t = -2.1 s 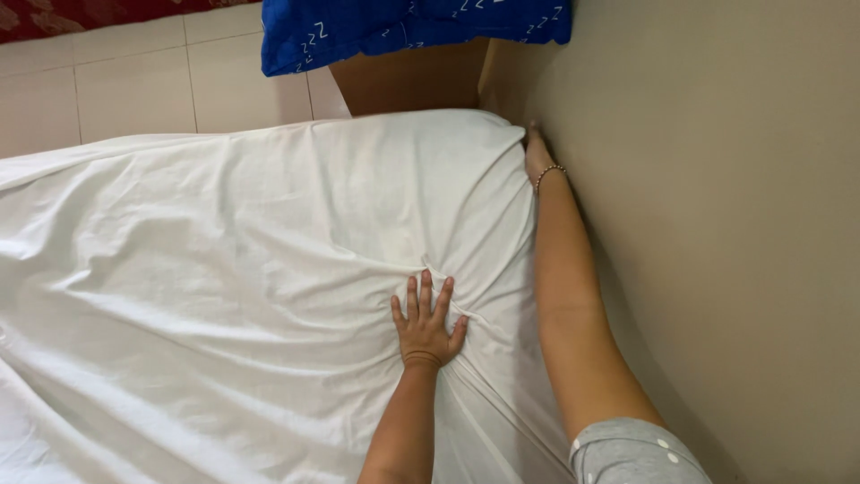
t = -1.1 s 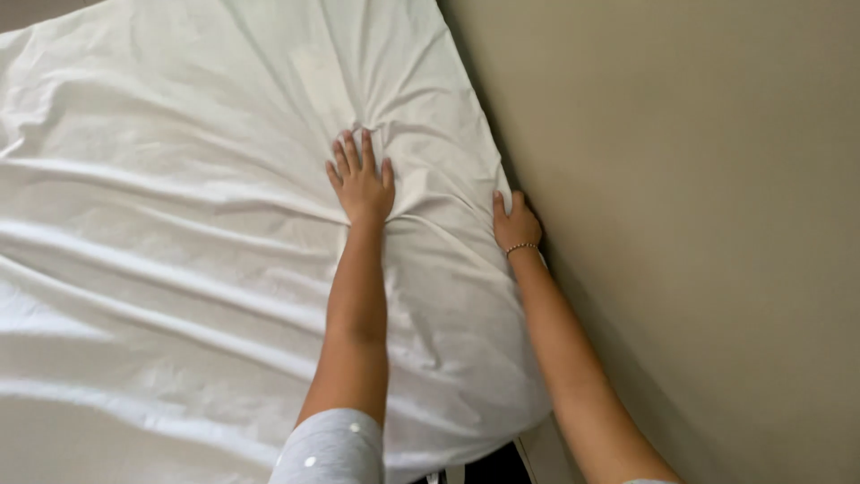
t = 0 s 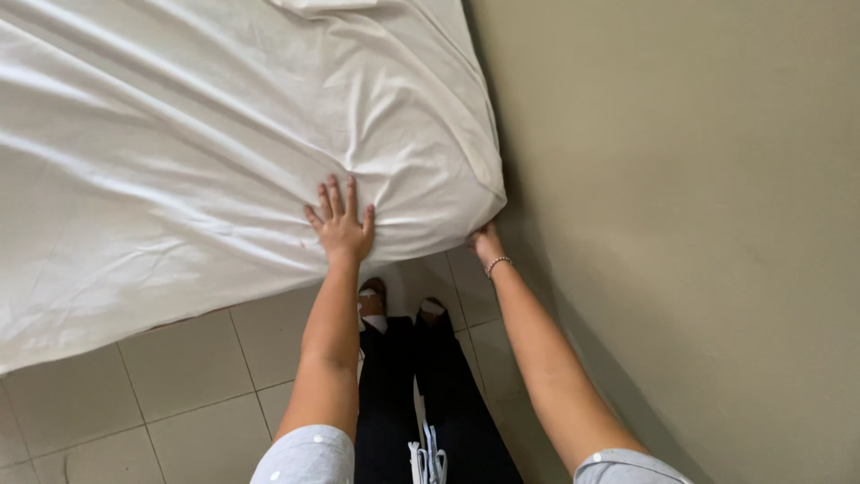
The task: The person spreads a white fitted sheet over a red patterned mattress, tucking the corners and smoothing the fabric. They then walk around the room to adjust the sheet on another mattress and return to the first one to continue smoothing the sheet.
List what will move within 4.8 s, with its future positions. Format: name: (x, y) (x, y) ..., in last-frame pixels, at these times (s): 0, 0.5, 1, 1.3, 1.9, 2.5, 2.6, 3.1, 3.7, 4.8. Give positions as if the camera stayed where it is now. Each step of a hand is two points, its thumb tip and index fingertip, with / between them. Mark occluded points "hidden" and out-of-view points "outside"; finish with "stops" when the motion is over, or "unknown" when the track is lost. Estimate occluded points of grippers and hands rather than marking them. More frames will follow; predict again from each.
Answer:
white fitted sheet: (215, 67) (233, 63) (223, 68) (91, 87) (78, 163) stops
left hand: (369, 207)/(348, 178) (387, 251)/(397, 220) (371, 279)/(377, 253) (331, 297)/(293, 268) outside outside outside outside outside outside
right hand: (477, 229)/(477, 219) (481, 240)/(484, 231) (473, 233)/(473, 221) (392, 257)/(380, 220) outside outside outside outside outside outside

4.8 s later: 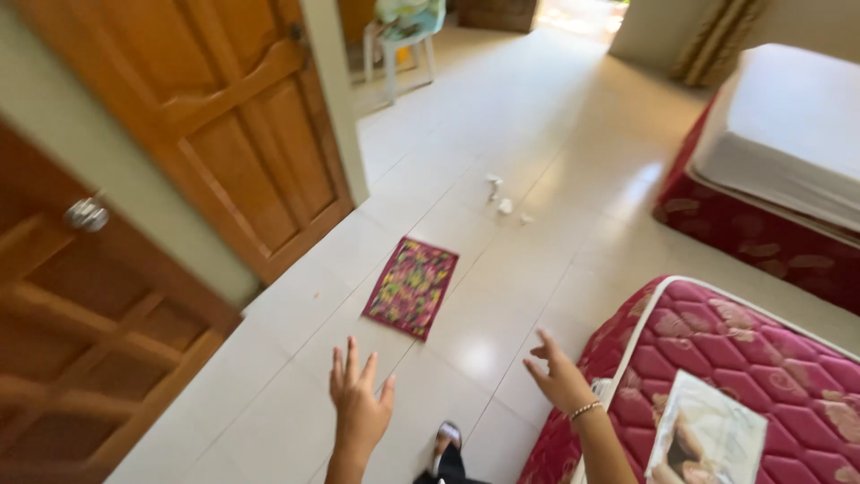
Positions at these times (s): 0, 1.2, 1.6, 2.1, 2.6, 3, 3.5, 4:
left hand: (392, 373)/(376, 347) (550, 125)/(553, 102) (607, 130)/(615, 109) (643, 88)/(651, 66) (709, 33)/(722, 18) (744, 30)/(763, 17) (759, 41)/(782, 34) (727, 82)/(748, 80)
right hand: (525, 357)/(536, 325) (596, 185)/(647, 173) (675, 167)/(716, 164) (697, 108)/(703, 109) (747, 63)/(756, 63) (785, 53)/(790, 58) (760, 59)/(774, 61) (718, 105)/(729, 106)

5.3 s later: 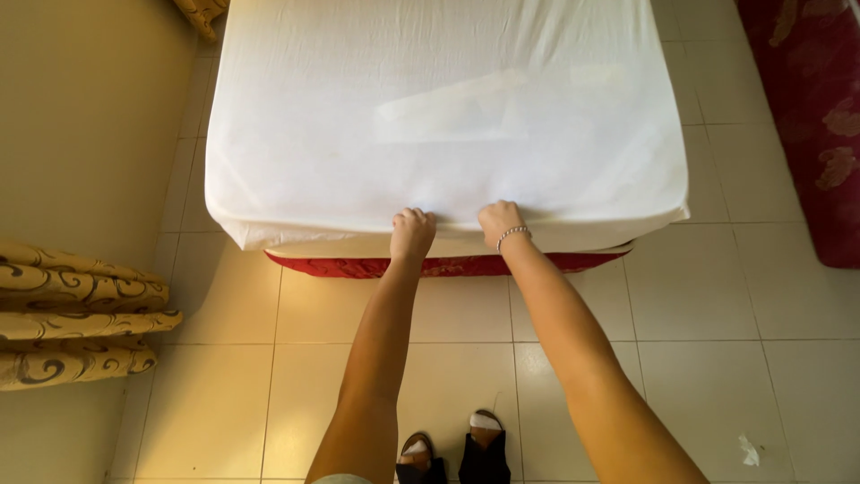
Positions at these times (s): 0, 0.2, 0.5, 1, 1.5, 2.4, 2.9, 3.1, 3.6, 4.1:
white fitted sheet: (443, 60) (444, 63) (439, 26) outside stops
left hand: (415, 226)/(414, 219) (420, 221)/(419, 220) (423, 230)/(421, 225) (422, 252)/(417, 226) (470, 443)/(452, 388) outside outside outside outside outside
right hand: (495, 227)/(493, 225) (495, 225)/(494, 225) (494, 229)/(492, 228) (482, 246)/(490, 232) (585, 473)/(614, 418) outside outside outside outside outside

